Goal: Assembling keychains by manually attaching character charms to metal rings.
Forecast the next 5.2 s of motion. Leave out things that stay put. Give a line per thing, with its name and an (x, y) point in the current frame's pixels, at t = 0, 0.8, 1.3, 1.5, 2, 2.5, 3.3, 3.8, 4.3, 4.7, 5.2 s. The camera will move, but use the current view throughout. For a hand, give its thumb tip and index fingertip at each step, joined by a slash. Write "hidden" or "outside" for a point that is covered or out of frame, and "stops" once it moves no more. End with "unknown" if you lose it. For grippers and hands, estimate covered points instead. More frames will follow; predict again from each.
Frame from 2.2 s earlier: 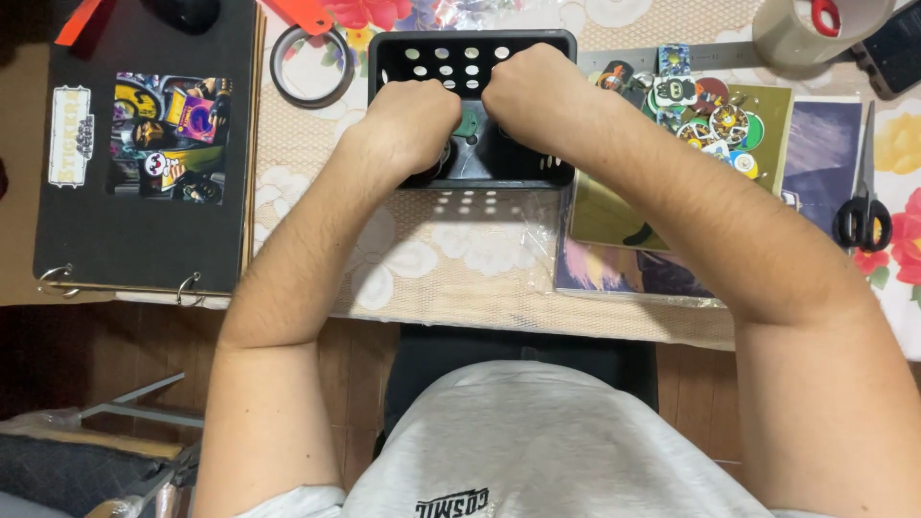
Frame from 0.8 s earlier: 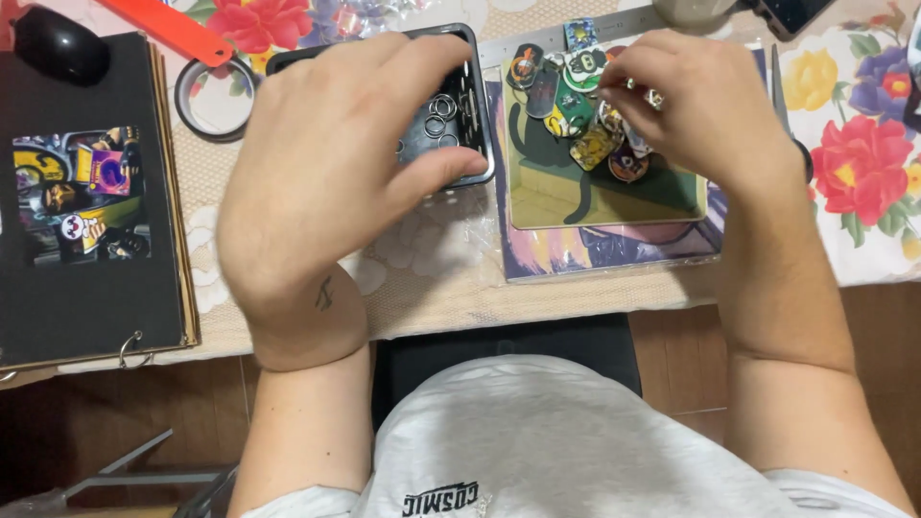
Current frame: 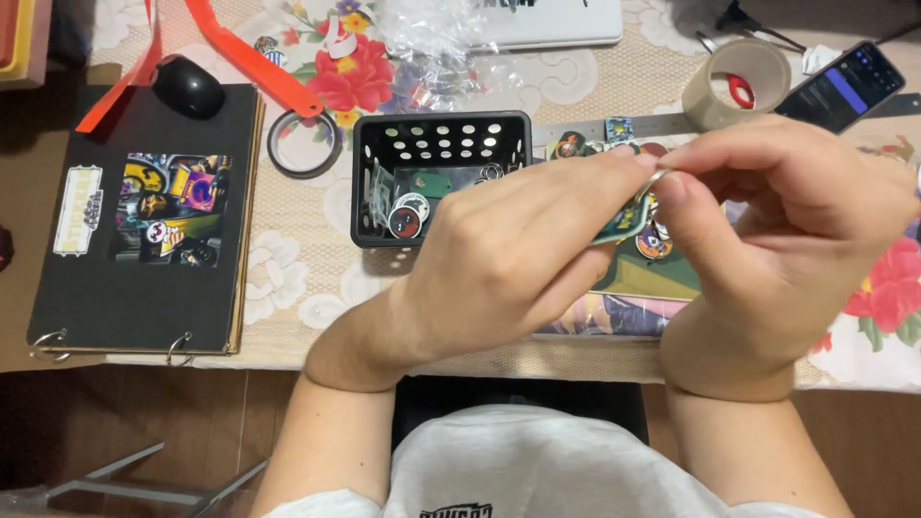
green rectangular charm: (622, 222) (619, 181) hidden hidden hidden hidden (615, 176) (606, 178) (592, 166) (575, 139) (584, 138)
metal split ring: (658, 184) (658, 156) (634, 159) (652, 165) (642, 147) (631, 166) (640, 152) (648, 176) (630, 159) (632, 139) (635, 121)
left hand: (595, 228)/(644, 176) (592, 190)/(619, 167) (594, 156)/(606, 154) (596, 177)/(620, 155) (613, 155)/(615, 144) (589, 156)/(602, 150) (587, 158)/(603, 141) (589, 175)/(608, 156) (587, 180)/(601, 155) (588, 147)/(589, 128) (594, 143)/(604, 119)
right hand: (659, 168)/(677, 167) (674, 162)/(673, 166) (650, 134)/(642, 149) (659, 134)/(669, 134) (659, 104)/(668, 134) (648, 152)/(657, 169) (634, 157)/(692, 65) (649, 147)/(669, 148) (645, 138)/(656, 84) (638, 117)/(624, 123) (636, 117)/(612, 138)

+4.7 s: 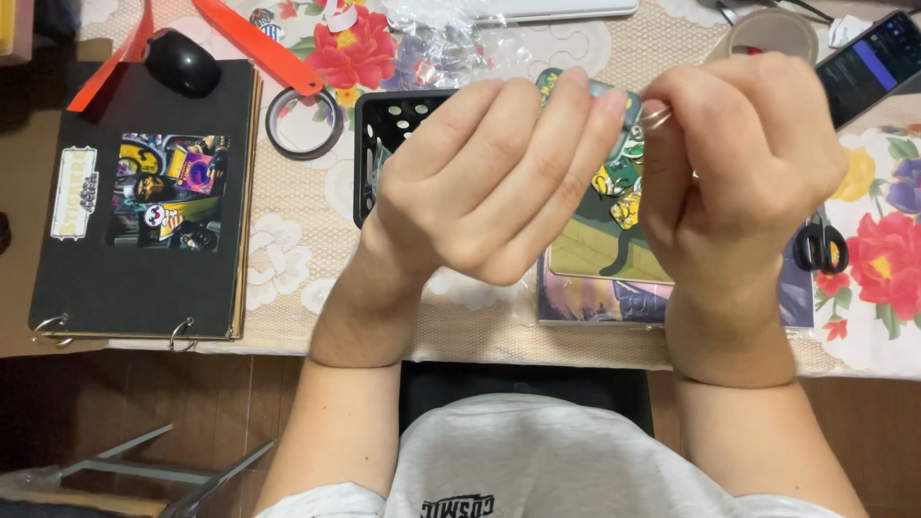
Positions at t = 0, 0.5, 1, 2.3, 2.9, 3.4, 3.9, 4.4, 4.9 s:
green rectangular charm: (593, 118) (602, 117) (596, 123) (500, 89) hidden hidden hidden hidden (428, 174)
round yellow and blue charm: hidden hidden hidden hidden hidden hidden (605, 182) (628, 176) (633, 186)
metal split ring: (653, 118) (657, 99) (662, 114) hidden hidden hidden hidden hidden hidden
metal split ring: hidden hidden hidden hidden hidden hidden hidden (650, 161) (677, 160)
left hand: (609, 127)/(610, 105) (614, 122)/(627, 95) (608, 173)/(610, 97) (488, 88)/(490, 75) (438, 140)/(413, 141) (406, 134)/(436, 127) (384, 141)/(403, 153) (625, 185)/(623, 134) (611, 198)/(673, 138)
right hand: (662, 93)/(645, 101) (658, 94)/(629, 118) (657, 114)/(635, 118) (505, 132)/(528, 141) (512, 146)/(517, 161) (575, 179)/(576, 173) (609, 193)/(626, 191) (643, 158)/(658, 167) (693, 160)/(697, 141)

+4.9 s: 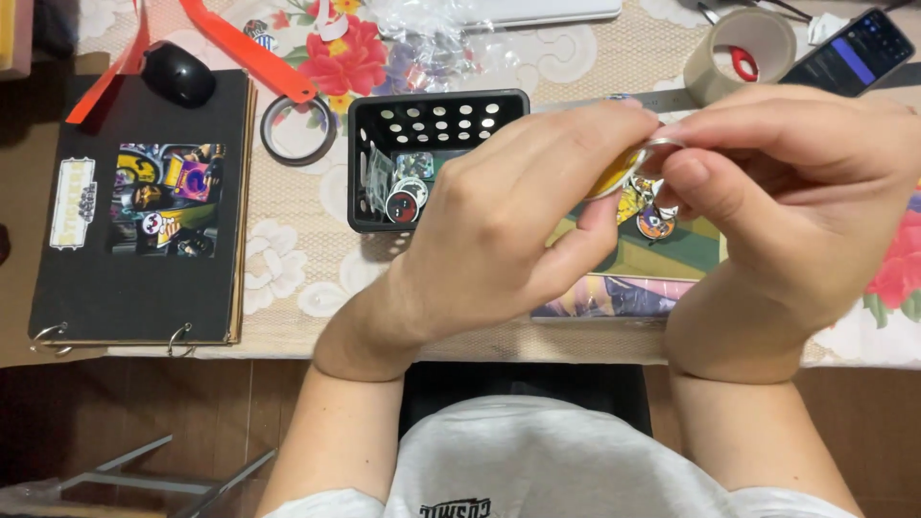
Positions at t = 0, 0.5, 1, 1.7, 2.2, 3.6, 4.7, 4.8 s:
round yellow and blue charm: (614, 174) (613, 130) (607, 134) (607, 155) (619, 138) (611, 147) (606, 143) (606, 133)
metal split ring: (658, 148) (667, 129) (646, 136) (650, 141) (653, 144) (662, 147) (655, 146) (655, 134)
left hand: (594, 186)/(648, 123) (625, 144)/(633, 134) (613, 238)/(626, 138) (583, 143)/(598, 132) (614, 162)/(621, 141) (618, 199)/(639, 160) (608, 261)/(623, 151) (604, 195)/(621, 155)
right hand: (672, 148)/(676, 130) (650, 115)/(676, 88) (658, 101)/(671, 122) (668, 108)/(643, 170) (678, 128)/(673, 89) (655, 140)/(635, 135) (640, 128)/(642, 86) (638, 133)/(630, 101)

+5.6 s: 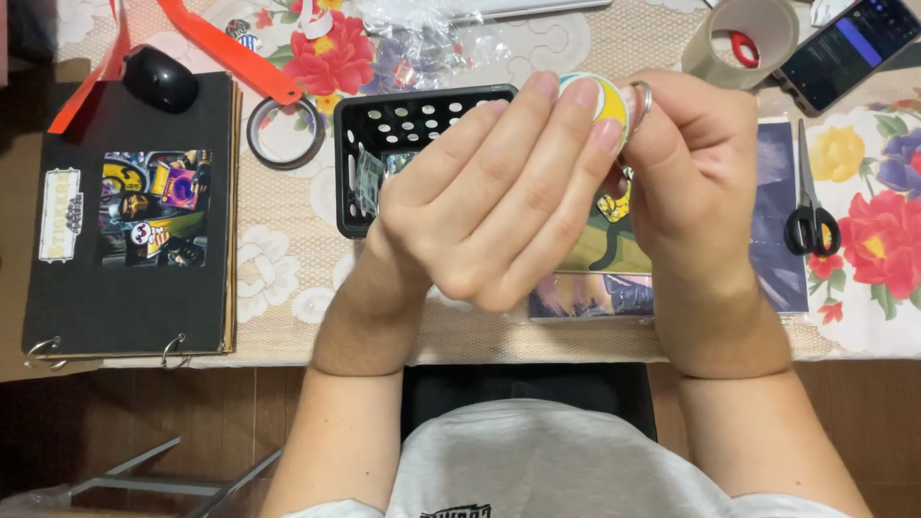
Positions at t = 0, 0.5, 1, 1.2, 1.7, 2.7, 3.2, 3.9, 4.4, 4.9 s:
round yellow and blue charm: (590, 114) (495, 61) (404, 193) (405, 177) (405, 183) hidden hidden (397, 210) stops
dark rectangular charm: hidden hidden hidden hidden hidden (583, 146) (583, 146) (604, 126) (608, 116) (595, 162)
metal split ring: (638, 104) (504, 131) hidden hidden hidden hidden hidden hidden hidden hidden
metal split ring: hidden hidden hidden hidden hidden hidden hidden (643, 118) (646, 115) (610, 123)
left hand: (603, 160)/(615, 128) (473, 110)/(485, 61) (379, 187)/(396, 194) (379, 158)/(403, 168) (375, 162)/(406, 170) (513, 210)/(510, 172) (588, 150)/(580, 121) (620, 150)/(635, 86) (612, 121)/(643, 82) (604, 142)/(630, 63)
right hand: (622, 91)/(601, 154) (514, 114)/(553, 150) (496, 155)/(494, 168) (480, 145)/(485, 159) (484, 141)/(492, 160) (623, 178)/(622, 162) (595, 118)/(597, 116) (630, 99)/(662, 93) (660, 117)/(701, 66) (622, 107)/(641, 97)

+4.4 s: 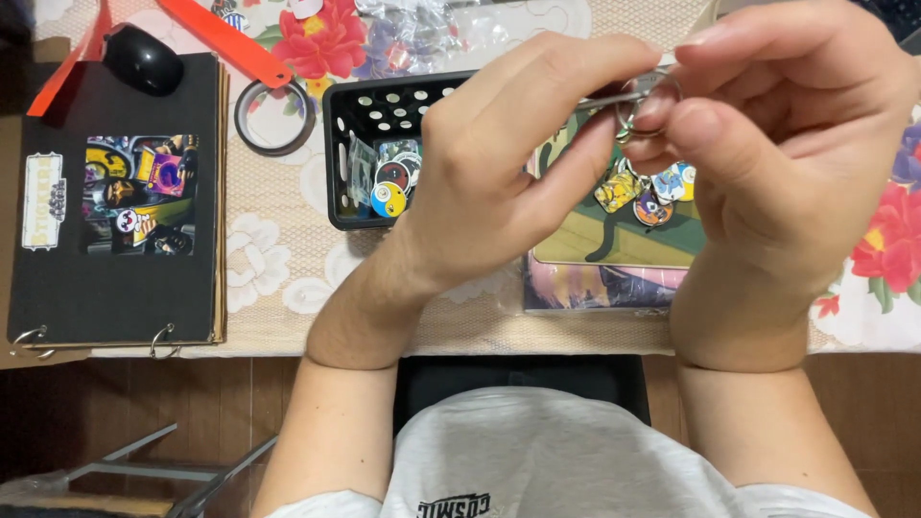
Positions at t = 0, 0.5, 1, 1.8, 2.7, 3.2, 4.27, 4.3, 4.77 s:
dark rectangular charm: (610, 101) (595, 150) hidden hidden hidden hidden hidden hidden (638, 67)
metal split ring: (651, 101) (611, 109) (634, 98) (673, 81) (639, 92) (642, 72) (656, 68) (651, 73) (663, 57)
left hand: (615, 106)/(648, 64) (605, 129)/(635, 43) (633, 148)/(683, 56) (642, 135)/(658, 104) (612, 88)/(618, 82) (596, 74)/(611, 61) (616, 97)/(633, 62) (613, 98)/(629, 63) (623, 102)/(638, 79)
right hand: (665, 103)/(710, 48) (625, 92)/(645, 81) (660, 62)/(681, 64) (673, 48)/(700, 64) (669, 64)/(660, 97) (658, 60)/(703, 49) (651, 44)/(632, 10) (653, 44)/(632, 10) (648, 55)/(627, 72)

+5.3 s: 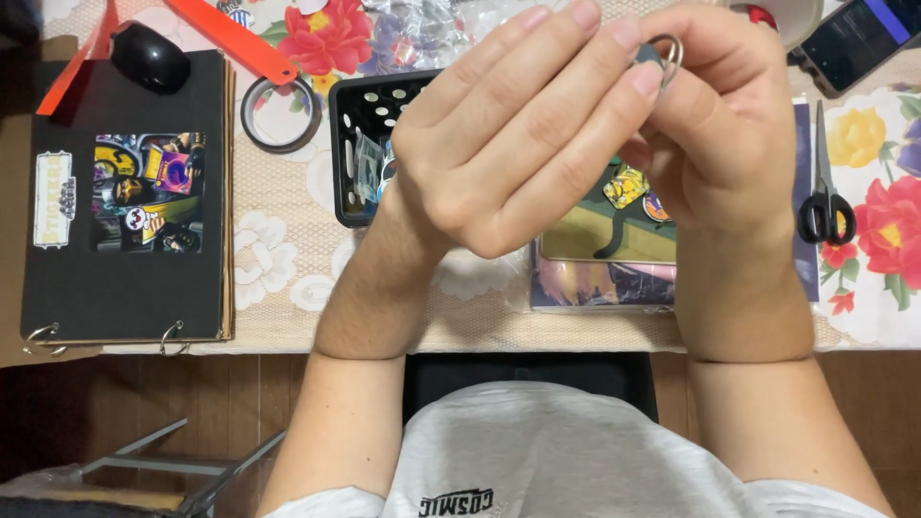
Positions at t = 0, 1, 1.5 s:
dark rectangular charm: (649, 60) (518, 47) (327, 47)
left hand: (619, 104)/(644, 74) (512, 82)/(516, 44) (435, 39)/outside
right hand: (641, 63)/(618, 39) (461, 132)/(466, 140) (608, 206)/(609, 192)

